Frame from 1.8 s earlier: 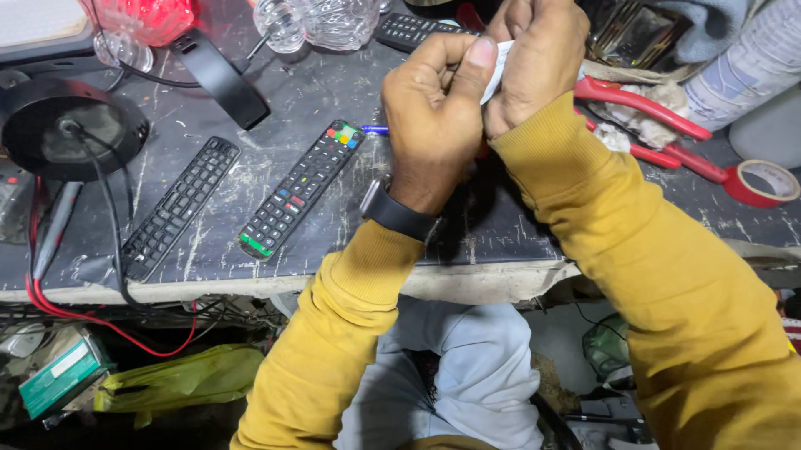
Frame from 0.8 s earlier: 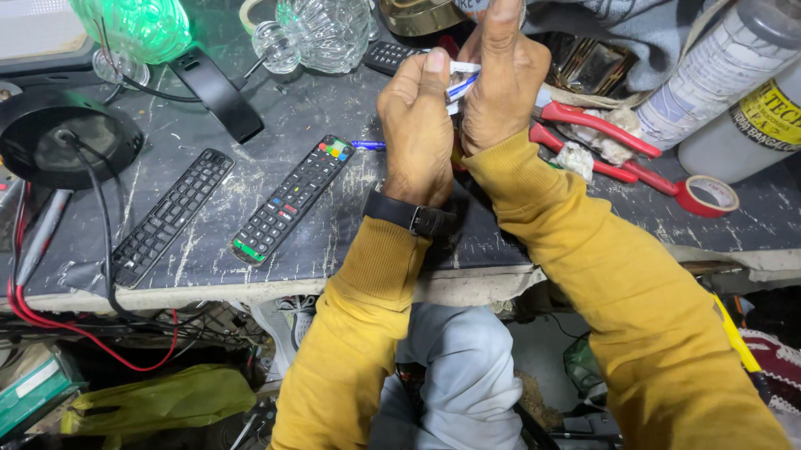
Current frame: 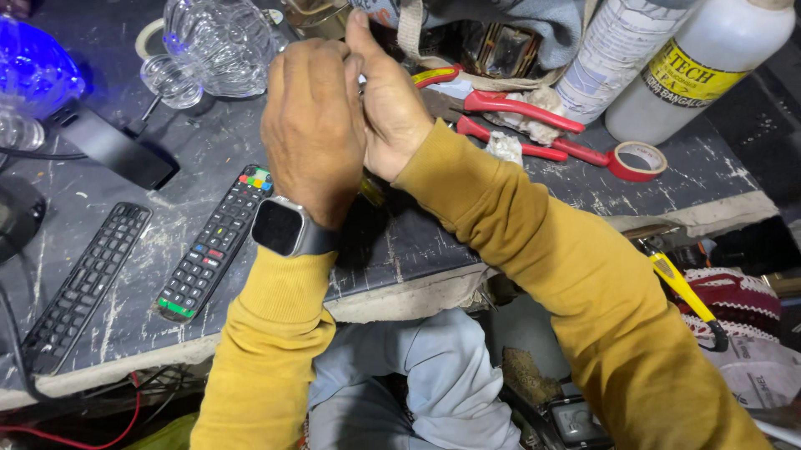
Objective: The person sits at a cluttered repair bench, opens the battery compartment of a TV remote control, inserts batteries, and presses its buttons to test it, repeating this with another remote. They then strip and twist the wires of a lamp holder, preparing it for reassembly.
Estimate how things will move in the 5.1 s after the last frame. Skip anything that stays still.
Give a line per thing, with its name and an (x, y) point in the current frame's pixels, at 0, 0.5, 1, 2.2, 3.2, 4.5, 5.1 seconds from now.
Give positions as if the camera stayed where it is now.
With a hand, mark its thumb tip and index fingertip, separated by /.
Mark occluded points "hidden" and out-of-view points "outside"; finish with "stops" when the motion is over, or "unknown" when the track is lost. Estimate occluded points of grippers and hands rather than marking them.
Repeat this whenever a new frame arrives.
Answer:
black TV remote with coloured buttons: (217, 244) (217, 244) (217, 244) (217, 244) (217, 244) hidden (192, 183)
white battery blister pack: (362, 81) (328, 88) (323, 101) (323, 92) hidden (328, 119) (328, 119)
left hand: (353, 68)/(343, 52) (322, 92)/(308, 93) (290, 78)/(294, 82) (292, 86)/(310, 96) (305, 89)/(295, 89) (256, 112)/(229, 121) (213, 203)/(186, 176)
right hand: (362, 8)/(334, 53) (336, 29)/(291, 87) (313, 68)/(285, 63) (318, 79)/(330, 107) (313, 67)/(306, 110) (397, 43)/(426, 52) (353, 174)/(355, 152)

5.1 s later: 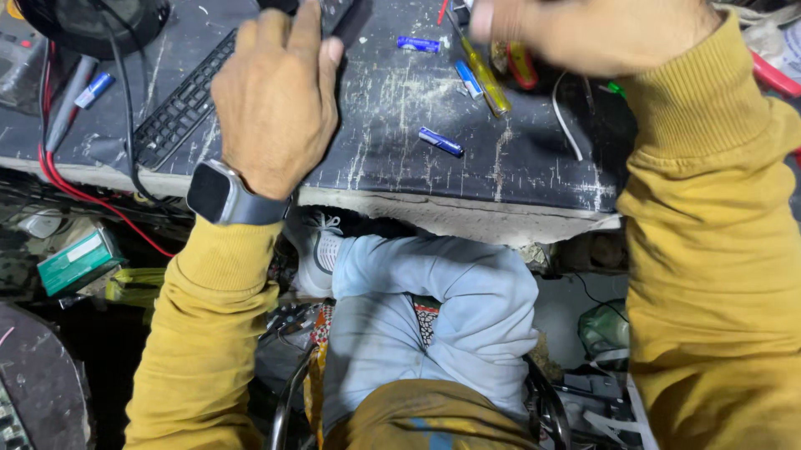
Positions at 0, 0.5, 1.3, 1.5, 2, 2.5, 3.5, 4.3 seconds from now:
black TV remote with coloured buttons: (323, 15) (291, 38) (259, 93) (246, 91) (259, 102) (261, 106) (263, 86) outside
blue AAA battery: (441, 141) (430, 132) (445, 54) (389, 120) (328, 132) (362, 102) hidden hidden
blue AAA battery: hidden hidden (524, 39) (510, 42) (471, 51) (431, 60) (323, 117) hidden
left hand: (328, 56)/(310, 15) outside (289, 52)/(350, 40) (281, 49)/(348, 40) (304, 48)/(369, 51) (301, 45)/(370, 50) (312, 37)/(378, 55) (375, 57)/outside
right hand: (486, 67)/(495, 43) (444, 141)/(451, 122) (468, 62)/(475, 38) (426, 140)/(424, 120) (372, 176)/(335, 173) (413, 93)/(403, 56) (354, 166)/(325, 147) (410, 49)/(389, 10)

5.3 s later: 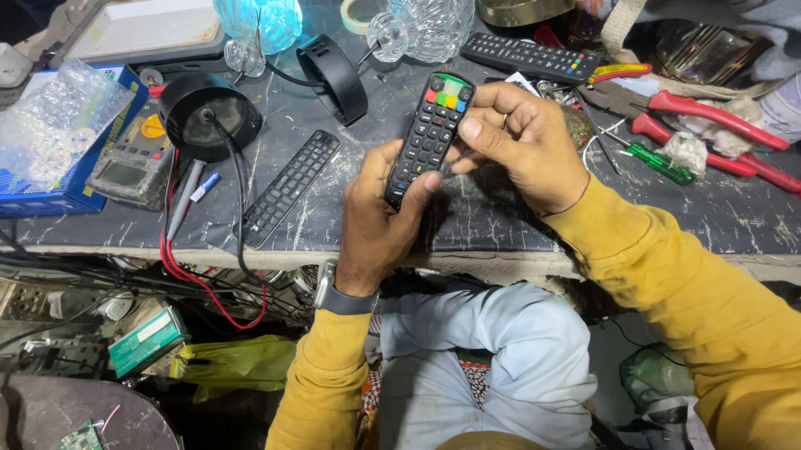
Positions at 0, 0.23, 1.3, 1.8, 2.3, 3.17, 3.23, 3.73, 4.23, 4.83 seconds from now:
black TV remote with coloured buttons: (428, 140) (433, 141) (441, 144) (432, 141) (504, 125) outside outside outside (715, 375) (490, 302)
black remote faceplate: (287, 188) (287, 188) (287, 188) (287, 188) (287, 188) outside outside (480, 309) (293, 178) (293, 178)
left hand: (437, 173)/(415, 144) (440, 174)/(411, 146) (447, 180)/(420, 152) (438, 178)/(412, 149) (505, 133)/(515, 136) outside outside outside (761, 392)/(749, 371) (497, 322)/(499, 298)
right hand: (468, 126)/(453, 104) (472, 112)/(455, 91) (455, 136)/(450, 101) (452, 139)/(474, 77) (602, 44)/(527, 53) outside outside outside unknown

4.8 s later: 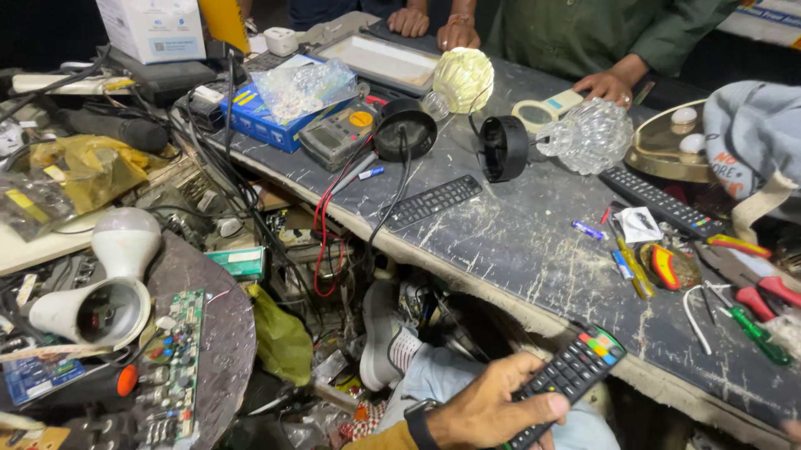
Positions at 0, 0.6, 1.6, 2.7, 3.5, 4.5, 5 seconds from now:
black TV remote with coloured buttons: (561, 385) (441, 379) (413, 367) (418, 357) (431, 364) (459, 439) outside
black remote faceplate: (431, 202) (418, 211) (497, 234) (529, 285) (433, 352) (460, 441) outside
left hand: (567, 404)/(566, 388) (446, 382)/(453, 379) (422, 368)/(431, 359) (369, 353)/(429, 346) (392, 364)/(438, 348) (453, 414)/(453, 432) (443, 433)/(445, 419)
right hand: (737, 364)/(716, 347) (438, 225)/(421, 193) (515, 240)/(514, 229) (489, 298)/(504, 268) (425, 392)/(442, 358) (488, 400)/(466, 395) (467, 439)/(450, 431)

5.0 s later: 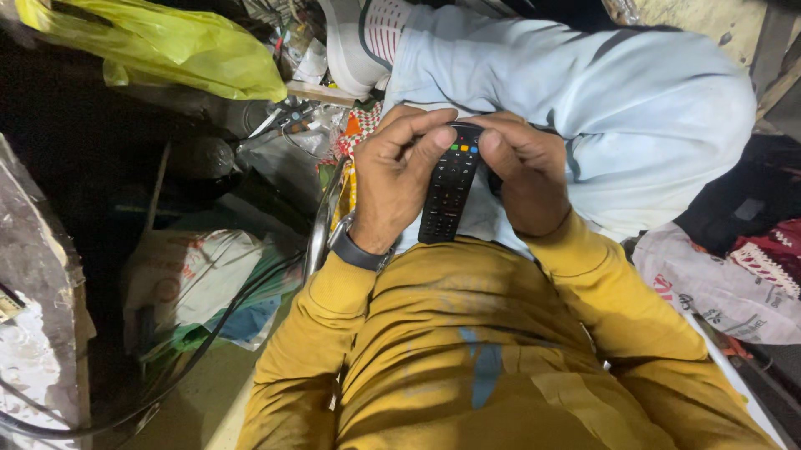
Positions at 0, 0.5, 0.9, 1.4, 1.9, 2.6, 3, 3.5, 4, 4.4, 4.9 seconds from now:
black TV remote with coloured buttons: (449, 183) (442, 205) (441, 193) (428, 188) (415, 170) (405, 164) (472, 174) (421, 177) (402, 150) (387, 142) (409, 125)
black remote faceplate: (449, 183) (442, 205) (441, 193) (428, 188) (415, 170) (403, 173) (467, 181) (421, 177) (397, 149) hidden hidden
left hand: (451, 135)/(453, 112) (426, 177)/(424, 166) (421, 174)/(421, 159) (422, 221)/(424, 201) (425, 222)/(418, 183) (407, 193)/(343, 127) (440, 183)/(444, 153) (386, 157)/(412, 145) (374, 142)/(408, 139) (334, 96)/(382, 121) (384, 68)/(391, 38)
right hand: (488, 137)/(463, 126) (465, 173)/(450, 167) (456, 159)/(446, 181) (448, 185)/(437, 205) (447, 191)/(431, 183) (465, 189)/(470, 162) (486, 180)/(490, 147) (440, 168)/(426, 131) (425, 169)/(428, 132) (452, 179)/(432, 170) (518, 171)/(541, 118)

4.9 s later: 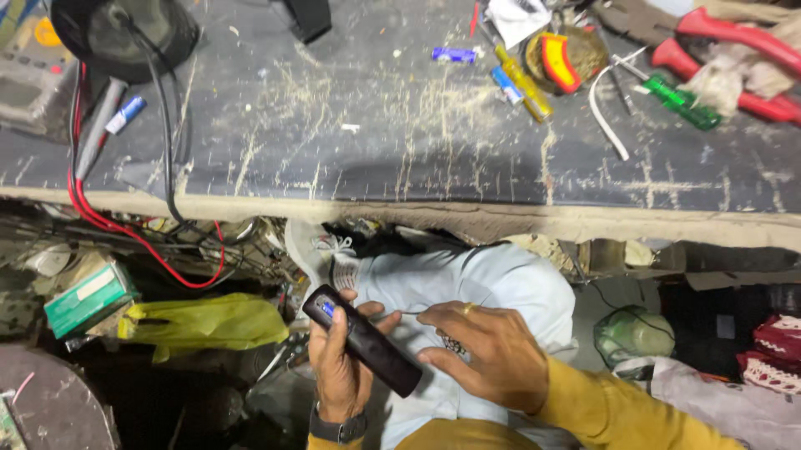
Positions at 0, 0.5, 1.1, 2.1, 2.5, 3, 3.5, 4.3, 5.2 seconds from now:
black TV remote with coloured buttons: (363, 341) (381, 370) (367, 361) (336, 320) (345, 334) (349, 347) (345, 336) (385, 281) (323, 263)
black remote faceplate: hidden hidden hidden hidden hidden hidden hidden (385, 281) (323, 263)
blue AAA battery: (328, 309) (365, 337) (349, 329) (320, 288) (341, 301) (356, 316) hidden hidden hidden
black battery cover: hidden outside outside hidden hidden (340, 311) (349, 302) hidden hidden
left hand: (338, 312)/(343, 293) (368, 338)/(372, 323) (352, 329)/(354, 312) (270, 301)/(319, 265) (262, 320)/(348, 265) (288, 317)/(373, 271) (360, 337)/(357, 267) (396, 372)/(401, 358) (384, 361)/(386, 351)
right hand: (428, 355)/(428, 320) (611, 12)/outside outside (544, 203)/(543, 199) (431, 292)/(430, 285) (370, 304)/(355, 295) (367, 300)/(367, 245) (403, 261)/(371, 277) (337, 259)/(312, 258)

